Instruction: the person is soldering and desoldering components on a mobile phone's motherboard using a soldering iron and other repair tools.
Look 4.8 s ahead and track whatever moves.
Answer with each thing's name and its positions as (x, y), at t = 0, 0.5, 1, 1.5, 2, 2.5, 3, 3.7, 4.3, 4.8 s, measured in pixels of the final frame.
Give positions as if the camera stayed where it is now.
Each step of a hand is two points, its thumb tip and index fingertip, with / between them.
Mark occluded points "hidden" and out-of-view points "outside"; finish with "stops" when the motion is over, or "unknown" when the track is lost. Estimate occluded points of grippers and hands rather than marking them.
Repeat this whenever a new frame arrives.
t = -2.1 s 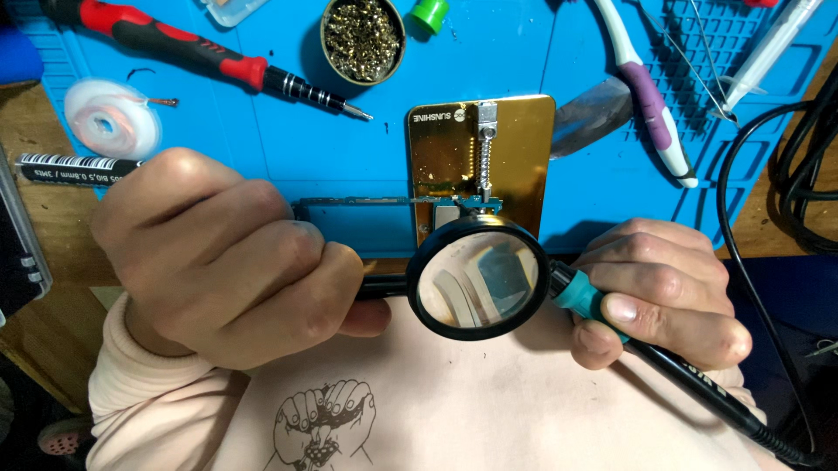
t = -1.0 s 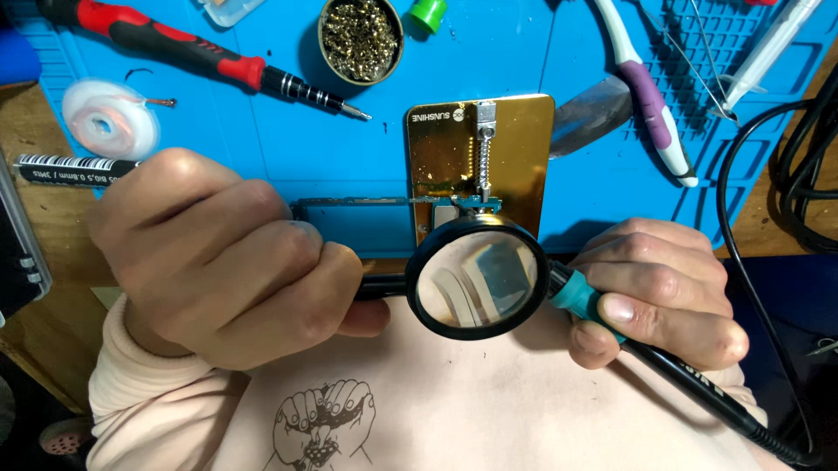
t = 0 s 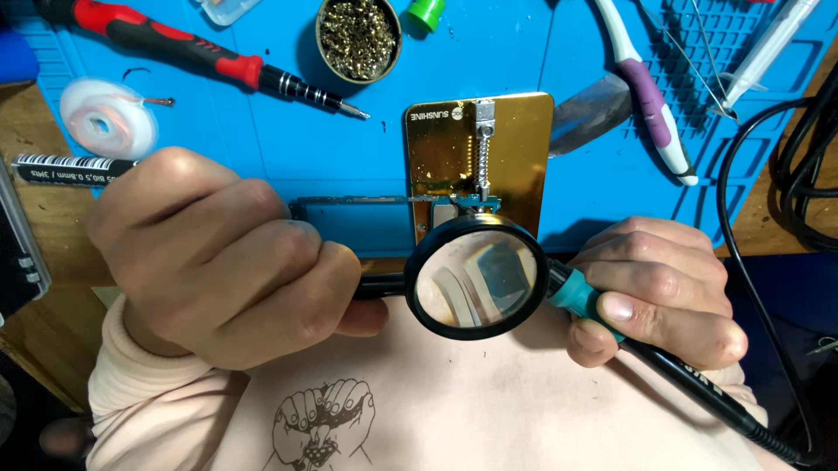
black-framed magnifying glass: (475, 277) (474, 278) (474, 279) (475, 278) (475, 278) (335, 154) (317, 134) (312, 113) stops
black soldering iron with teal grip: (579, 293) (579, 293) (579, 293) (580, 294) (580, 294) (579, 296) (581, 296) (579, 297) (576, 298) (563, 316)
left hand: (394, 324)/(335, 256) (398, 328)/(335, 256) (392, 327)/(333, 258) (394, 325)/(332, 255) (395, 326)/(337, 255) (249, 265)/(189, 231) (239, 208)/(195, 170) (215, 157)/(184, 128) (227, 139)/(185, 106) (217, 153)/(187, 109)
right hand: (586, 331)/(631, 308) (583, 333)/(627, 309) (584, 328)/(626, 309) (580, 327)/(627, 308) (583, 328)/(629, 309) (587, 334)/(634, 309) (594, 338)/(632, 309) (589, 337)/(634, 310) (581, 335)/(627, 311) (570, 359)/(617, 326)

